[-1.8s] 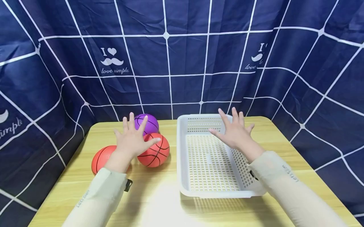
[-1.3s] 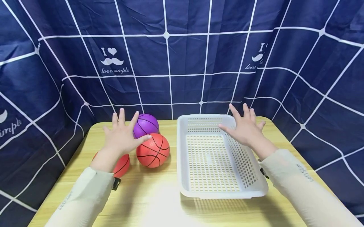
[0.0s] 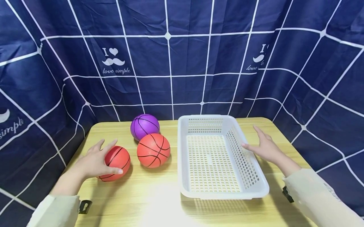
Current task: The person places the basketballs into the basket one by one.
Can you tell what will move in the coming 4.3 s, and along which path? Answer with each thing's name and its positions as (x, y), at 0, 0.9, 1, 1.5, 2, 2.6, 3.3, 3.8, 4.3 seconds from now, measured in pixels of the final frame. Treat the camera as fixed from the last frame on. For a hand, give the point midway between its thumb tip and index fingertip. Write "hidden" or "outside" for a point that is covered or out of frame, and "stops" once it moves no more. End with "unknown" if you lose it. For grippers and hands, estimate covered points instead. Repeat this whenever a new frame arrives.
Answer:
small orange basketball: (114, 163) (114, 163) (114, 163) (111, 163) (111, 151) (125, 131) (171, 119) (196, 120) (209, 124)
left hand: (124, 156) (118, 163) (118, 163) (115, 162) (115, 149) (129, 127) (173, 115) (200, 115) (213, 119)
right hand: (255, 134) (255, 147) stops

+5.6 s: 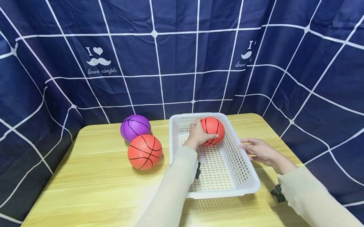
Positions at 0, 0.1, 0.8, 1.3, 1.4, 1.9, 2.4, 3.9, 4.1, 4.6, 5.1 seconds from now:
orange basketball: (145, 152) (145, 152) (145, 152) (145, 152) (145, 152) (145, 152) (145, 152) (145, 153) (144, 153) (144, 154) (145, 141)
left hand: (215, 126) (215, 126) (214, 125) (207, 110) (203, 108) (185, 104) (161, 108) (144, 152) (144, 152) (145, 152) (145, 138)

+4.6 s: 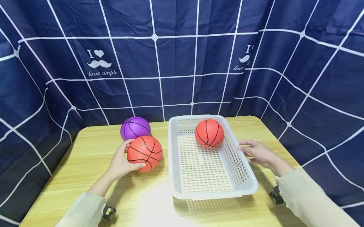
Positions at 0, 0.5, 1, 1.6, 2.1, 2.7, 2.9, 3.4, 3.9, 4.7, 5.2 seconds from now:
orange basketball: (144, 154) (146, 140) (169, 131) (200, 141) (214, 155) (220, 168) (220, 170) (222, 172) (223, 172) (220, 167) (219, 165)
left hand: (144, 153) (145, 139) (168, 129) (201, 138) (220, 151) (228, 164) (227, 167) (229, 169) (229, 167) (227, 165) (226, 163)

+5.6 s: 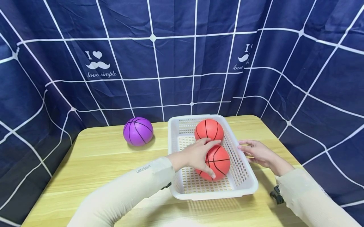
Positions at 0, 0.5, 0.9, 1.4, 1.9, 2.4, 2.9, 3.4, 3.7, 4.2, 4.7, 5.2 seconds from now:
purple basketball: (138, 131) (138, 131) (138, 131) (138, 131) (138, 131) (138, 131) (139, 132) (138, 132) (138, 127) (151, 117) (174, 119) (182, 129)
left hand: (224, 159) (215, 144) (196, 133) (165, 118) (143, 115) (135, 123) (137, 127) (138, 128) (137, 122) (150, 112) (174, 115) (185, 124)

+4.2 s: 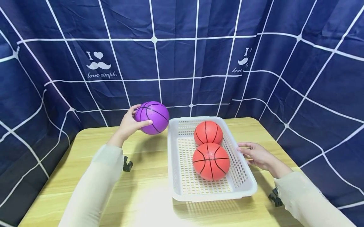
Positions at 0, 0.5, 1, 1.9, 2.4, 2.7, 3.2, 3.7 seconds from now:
purple basketball: (152, 118) (175, 120) (183, 130) (188, 136) (189, 142) (188, 143) stops
left hand: (150, 113) (174, 116) (186, 125) (191, 132) (188, 140) (186, 143) (185, 145) (181, 143)

